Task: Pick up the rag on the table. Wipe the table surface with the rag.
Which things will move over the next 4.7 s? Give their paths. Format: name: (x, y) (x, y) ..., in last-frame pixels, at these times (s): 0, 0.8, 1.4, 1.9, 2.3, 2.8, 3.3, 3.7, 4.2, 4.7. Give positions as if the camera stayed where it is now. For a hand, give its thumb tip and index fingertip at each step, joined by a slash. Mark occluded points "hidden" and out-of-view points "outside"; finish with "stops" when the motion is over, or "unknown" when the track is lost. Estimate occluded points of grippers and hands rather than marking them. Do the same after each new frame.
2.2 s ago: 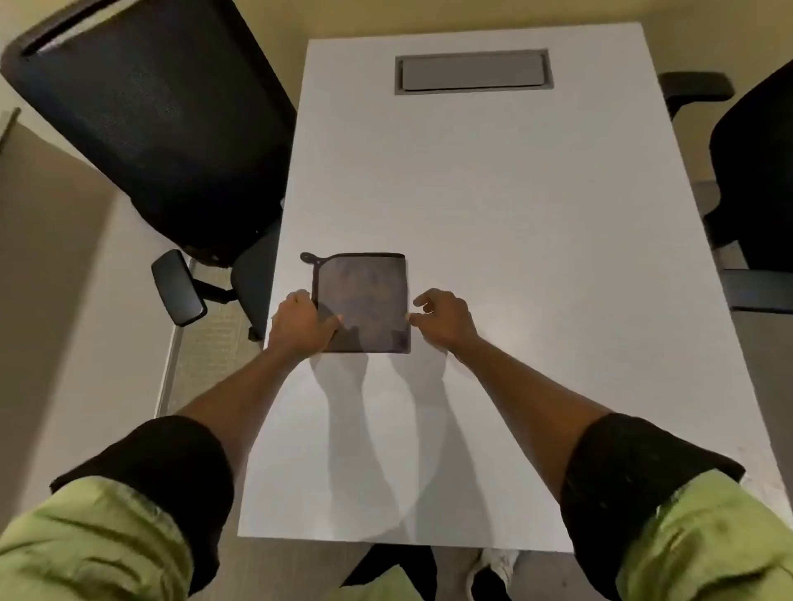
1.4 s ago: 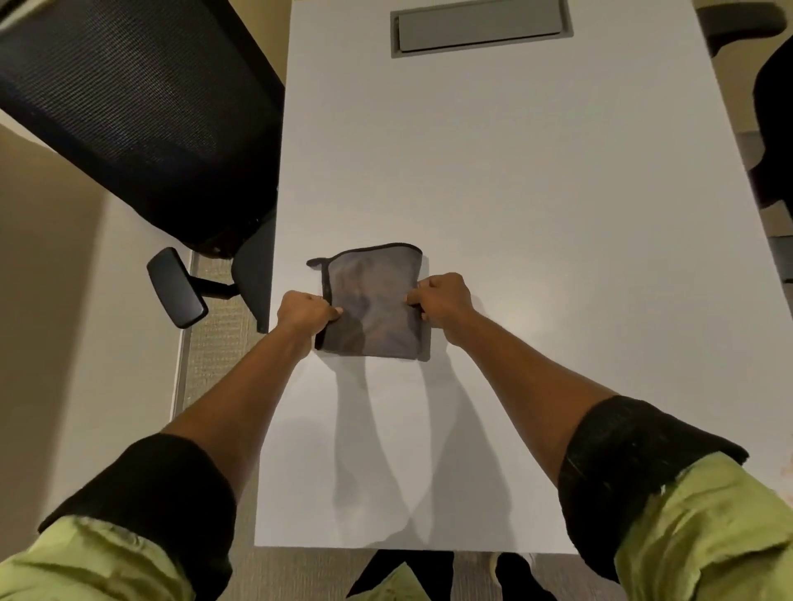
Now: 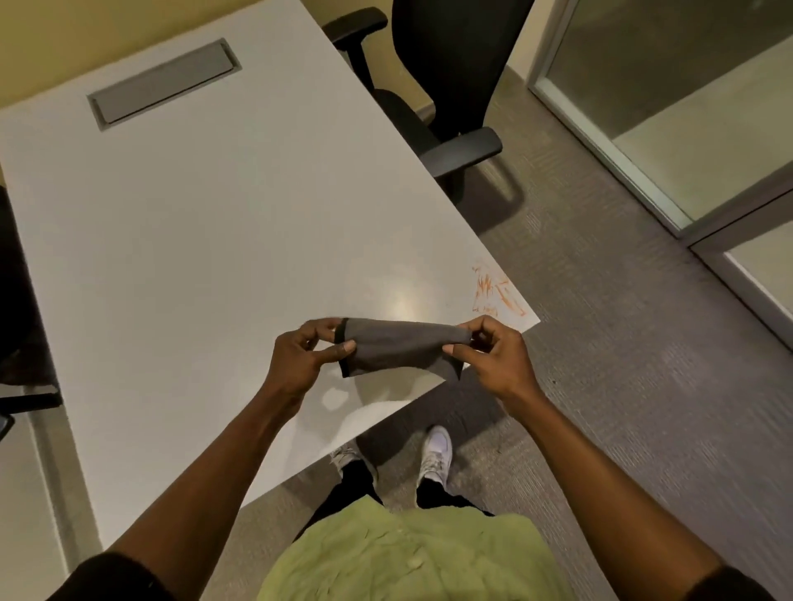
gray rag with black trim: (403, 344) (415, 380) (397, 382) (398, 384) (407, 358) (401, 386) (435, 342) (443, 334) (431, 336) (425, 347)
left hand: (351, 346)/(341, 345) (382, 394)/(361, 378) (350, 350)/(340, 334) (348, 360)/(345, 319) (349, 360)/(346, 320) (350, 359)/(345, 319) (380, 336)/(366, 302) (377, 331)/(365, 299) stops
right hand: (447, 348)/(456, 337) (450, 354)/(470, 349) (362, 372)/(421, 352) (372, 387)/(406, 356) (386, 366)/(409, 327) (376, 390)/(409, 349) (420, 341)/(438, 305) (430, 341)/(440, 301) (421, 346)/(424, 303) (414, 353)/(419, 311)

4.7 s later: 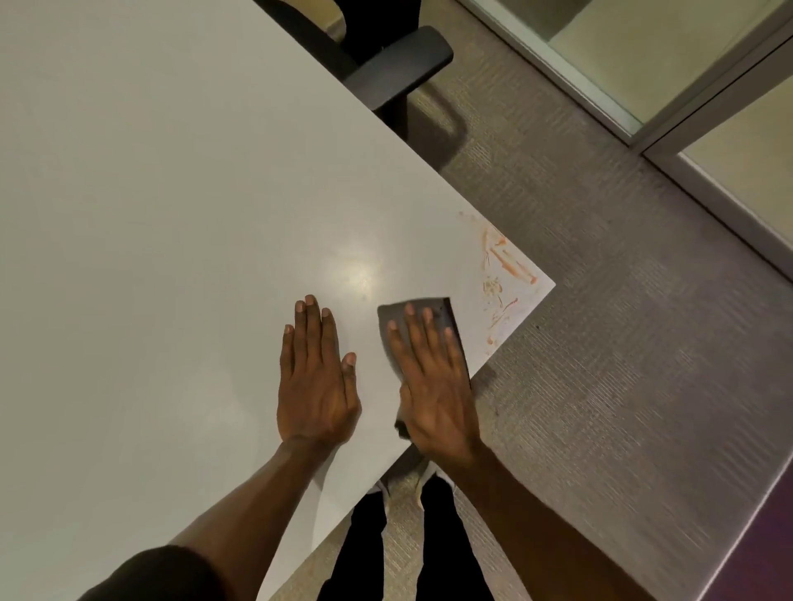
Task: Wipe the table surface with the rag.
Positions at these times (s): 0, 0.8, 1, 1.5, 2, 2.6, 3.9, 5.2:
gray rag with black trim: (424, 363) (450, 254) (452, 239) (453, 222) (438, 240) (454, 238) (473, 298) (498, 336)
right hand: (409, 373)/(404, 313) (442, 265)/(435, 209) (441, 250)/(437, 193) (443, 230)/(437, 175) (432, 252)/(414, 203) (446, 249)/(438, 190) (465, 308)/(469, 252) (486, 352)/(501, 295)

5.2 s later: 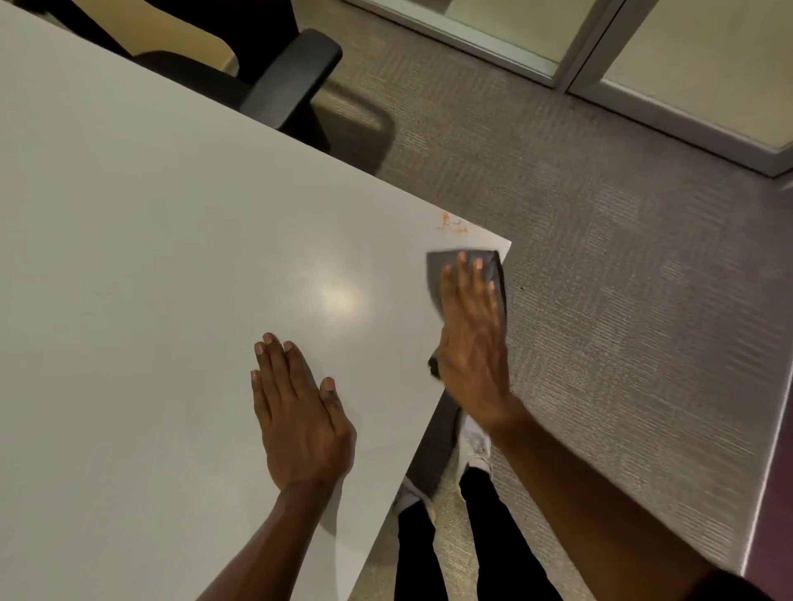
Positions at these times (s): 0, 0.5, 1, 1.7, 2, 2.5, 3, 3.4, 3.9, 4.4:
gray rag with black trim: (467, 312) (464, 278) (465, 263) (463, 246) (476, 319) (458, 272) (419, 215) (454, 308) (468, 258) (415, 218)
left hand: (319, 381)/(281, 346) (319, 381)/(280, 345) (324, 374)/(282, 345) (369, 347)/(316, 330) stops
right hand: (462, 332)/(456, 271) (459, 292)/(444, 240) (464, 275)/(442, 221) (463, 262)/(435, 208) (479, 346)/(452, 286) (457, 300)/(428, 243) (416, 230)/(385, 184) (457, 323)/(414, 288) (472, 280)/(435, 228) (420, 234)/(380, 194)

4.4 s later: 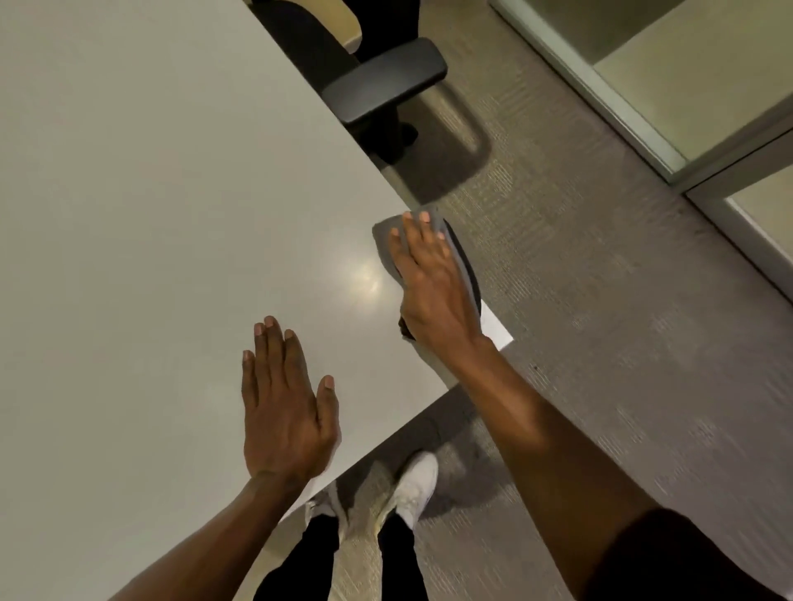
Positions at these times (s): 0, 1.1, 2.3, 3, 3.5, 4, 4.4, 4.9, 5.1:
gray rag with black trim: (429, 270) (441, 344) (420, 350) (423, 329) (385, 374) (421, 331) (421, 428) (416, 434) (425, 423)
right hand: (427, 288)/(405, 232) (450, 362)/(413, 308) (426, 374)/(383, 316) (417, 355)/(387, 292) (371, 396)/(342, 333) (396, 347)/(406, 280) (395, 442)/(431, 393) (418, 436)/(458, 409) (422, 430)/(464, 402)

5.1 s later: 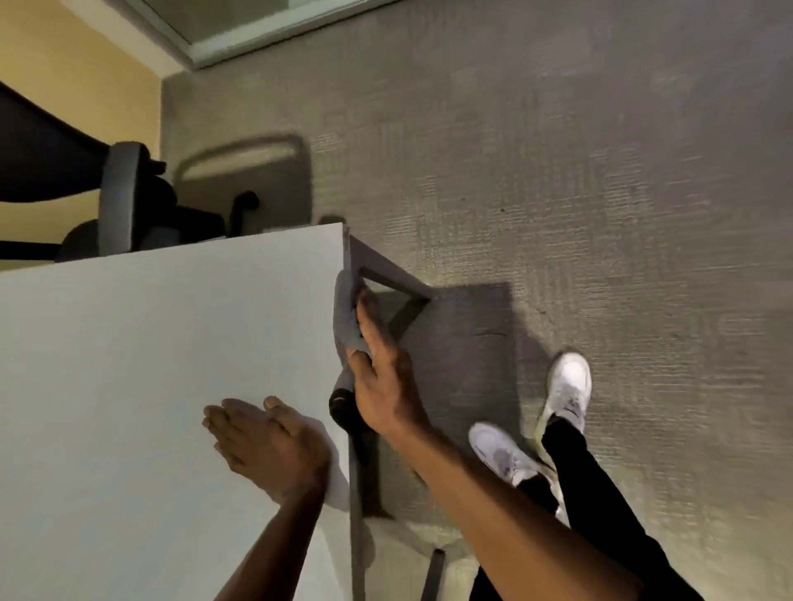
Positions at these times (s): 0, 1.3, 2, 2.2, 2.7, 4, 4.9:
gray rag with black trim: (352, 344) (354, 349) (350, 281) (350, 263) (361, 249) (353, 217) (300, 226)
left hand: (265, 408)/(222, 412) (285, 319)/(248, 347) (286, 332)/(245, 347) (286, 330)/(244, 345) (285, 329)/(240, 342) (282, 329)/(230, 336) (284, 333)/(230, 339)
right hand: (356, 351)/(361, 299) (360, 346)/(359, 290) (358, 273)/(359, 223) (356, 269)/(348, 212) (371, 228)/(335, 197) (370, 216)/(309, 208) (298, 213)/(256, 223)

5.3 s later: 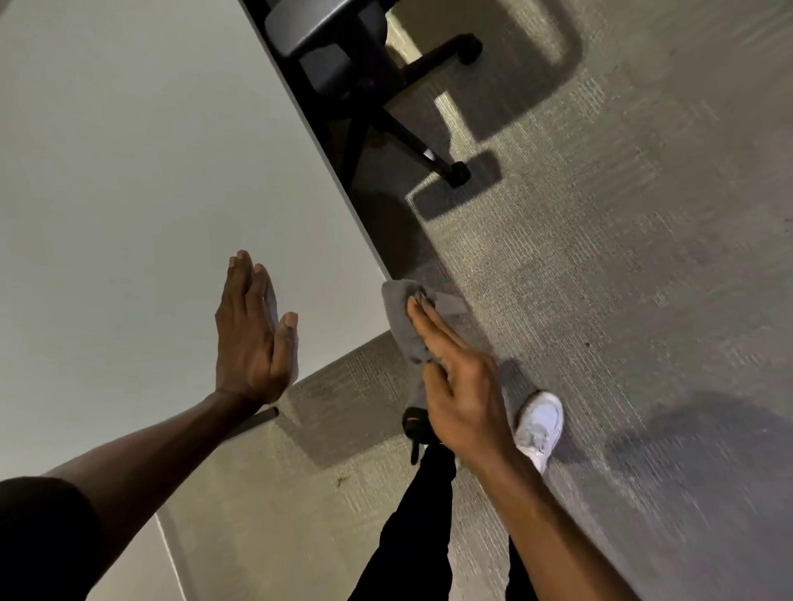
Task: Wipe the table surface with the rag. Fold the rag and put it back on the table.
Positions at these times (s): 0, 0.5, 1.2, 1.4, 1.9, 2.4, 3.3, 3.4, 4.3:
gray rag with black trim: (416, 349) (390, 266) (392, 362) (395, 334) (368, 243) (350, 227) (133, 498) (52, 527) outside
left hand: (288, 312)/(254, 260) (288, 312)/(254, 262) (288, 313)/(256, 259) (288, 312)/(255, 259) (287, 312)/(257, 262) (284, 311)/(254, 265) (138, 383)/(171, 395) (66, 424)/(98, 434) outside
right hand: (429, 355)/(411, 295) (399, 260)/(374, 220) (392, 363)/(425, 307) (401, 329)/(420, 273) (373, 221)/(352, 189) (350, 219)/(336, 174) (146, 485)/(105, 414) (67, 508)/(8, 444) outside

